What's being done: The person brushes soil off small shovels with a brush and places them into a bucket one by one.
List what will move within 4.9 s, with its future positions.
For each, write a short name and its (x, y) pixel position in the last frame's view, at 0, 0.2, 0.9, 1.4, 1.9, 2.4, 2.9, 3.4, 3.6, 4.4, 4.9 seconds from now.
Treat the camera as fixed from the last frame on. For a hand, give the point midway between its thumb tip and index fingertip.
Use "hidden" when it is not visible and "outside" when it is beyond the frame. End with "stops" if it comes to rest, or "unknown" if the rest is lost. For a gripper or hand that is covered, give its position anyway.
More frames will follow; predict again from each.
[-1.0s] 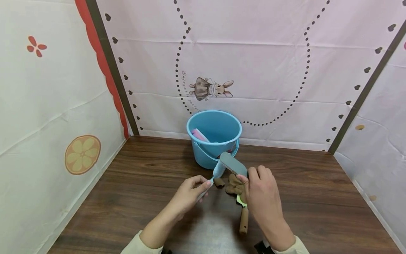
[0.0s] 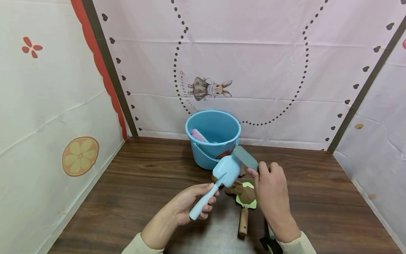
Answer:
grey-blue scrub brush: (249, 162) (228, 175) (230, 174) (247, 163) (244, 164) (224, 177) (223, 178) (256, 161) (254, 162) (256, 161) (257, 161)
light blue plastic shovel: (217, 185) (216, 185) (214, 183) (216, 182) (215, 182) (214, 182) (214, 183) (215, 183) (214, 183) (207, 166) (204, 131)
left hand: (207, 187) (206, 186) (205, 185) (205, 185) (205, 186) (204, 184) (205, 184) (203, 185) (203, 185) (198, 170) (194, 135)
right hand: (243, 172) (226, 181) (228, 182) (240, 174) (238, 175) (223, 185) (223, 187) (250, 173) (248, 174) (251, 174) (252, 174)

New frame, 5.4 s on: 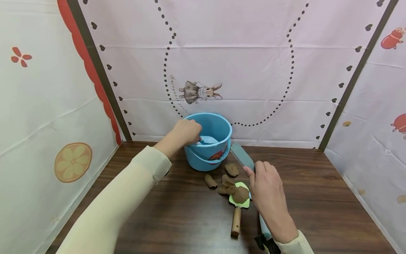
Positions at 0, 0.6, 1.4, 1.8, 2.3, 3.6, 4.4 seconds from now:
green shovel with wooden handle: (238, 207) (238, 207) (238, 207) (238, 207) (238, 207) (225, 207) (209, 184)
lump of brown soil: (240, 195) (240, 195) (240, 195) (240, 195) (240, 195) (235, 196) (224, 178)
left hand: (191, 137) (194, 138) (199, 137) (208, 153) (225, 196) (215, 214) (200, 188)

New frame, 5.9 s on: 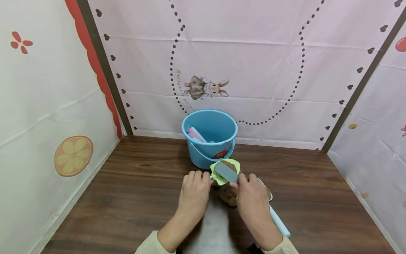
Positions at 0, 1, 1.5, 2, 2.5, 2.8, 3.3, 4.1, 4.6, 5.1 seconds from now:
grey-blue scrub brush: (231, 176) (226, 176) (220, 180) (238, 168) (224, 177) (238, 168) (232, 172) (236, 169) stops
green shovel with wooden handle: (211, 176) (206, 177) (206, 177) (203, 179) (205, 178) (204, 178) (204, 178) (202, 176) stops
left hand: (202, 180) (196, 179) (196, 180) (193, 181) (194, 181) (194, 181) (194, 180) (192, 178) stops
right hand: (228, 182) (224, 183) (219, 188) (233, 179) (221, 186) (232, 180) (229, 180) (234, 178) stops

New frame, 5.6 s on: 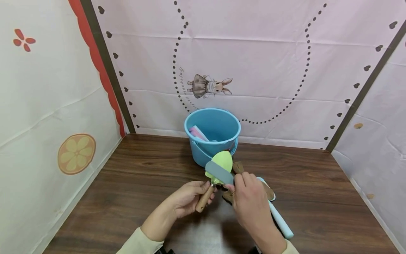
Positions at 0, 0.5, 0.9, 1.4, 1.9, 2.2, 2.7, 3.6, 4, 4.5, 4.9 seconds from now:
grey-blue scrub brush: (224, 176) (232, 171) (228, 174) (251, 160) (231, 171) (242, 164) (243, 164) (248, 162) stops
green shovel with wooden handle: (213, 184) (214, 187) (211, 184) (212, 186) (214, 188) (213, 187) (212, 189) (212, 189) (212, 188) (198, 161) (200, 133)
left hand: (205, 186) (205, 187) (204, 185) (205, 186) (205, 189) (204, 188) (205, 190) (204, 191) (204, 190) (190, 165) (190, 134)
right hand: (224, 187) (231, 179) (227, 182) (243, 173) (229, 180) (236, 176) (238, 177) (245, 174) stops

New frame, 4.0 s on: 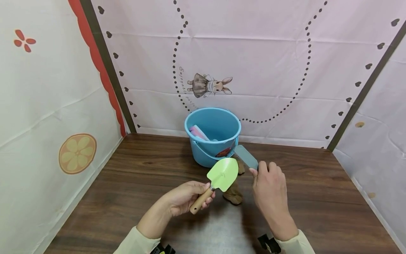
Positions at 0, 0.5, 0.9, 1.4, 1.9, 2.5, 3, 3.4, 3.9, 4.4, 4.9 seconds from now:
grey-blue scrub brush: (250, 161) (249, 162) (249, 163) (247, 163) (246, 164) (247, 164) (248, 163) (253, 162) (261, 160) (272, 163) (276, 163)
green shovel with wooden handle: (211, 188) (197, 159) (198, 132) (203, 131) (206, 134) (212, 139) stops
left hand: (204, 189) (190, 164) (190, 134) (194, 131) (195, 132) (201, 126) (204, 127) (208, 132) (223, 161) (266, 207) (270, 214)
right hand: (247, 173) (246, 174) (245, 174) (243, 175) (243, 175) (243, 175) (245, 174) (249, 172) (257, 170) (268, 171) (273, 171)

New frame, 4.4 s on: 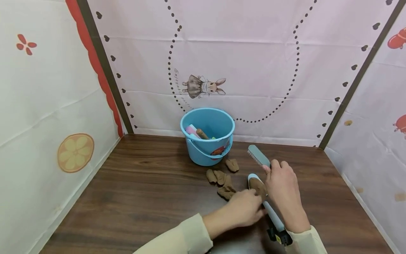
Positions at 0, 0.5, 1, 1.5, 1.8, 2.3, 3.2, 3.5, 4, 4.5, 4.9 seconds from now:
grey-blue scrub brush: (263, 159) (267, 160) (267, 160) (267, 159) (262, 160) (225, 173) (220, 172) (229, 166) (215, 174) (213, 175) (219, 172)
light blue plastic shovel: (266, 204) (262, 198) (258, 195) (258, 194) (238, 183) (197, 172) (184, 170) stops
lump of brown soil: (258, 187) (260, 186) (263, 187) (266, 190) (252, 177) (223, 165) (214, 164) (209, 169) (212, 165) stops
left hand: (258, 203) (262, 209) (250, 201) (241, 195) (224, 183) (195, 172) (188, 177) stops
right hand: (259, 167) (264, 168) (264, 167) (263, 167) (258, 168) (223, 183) (217, 180) (224, 176) (213, 182) (212, 183) (217, 181)

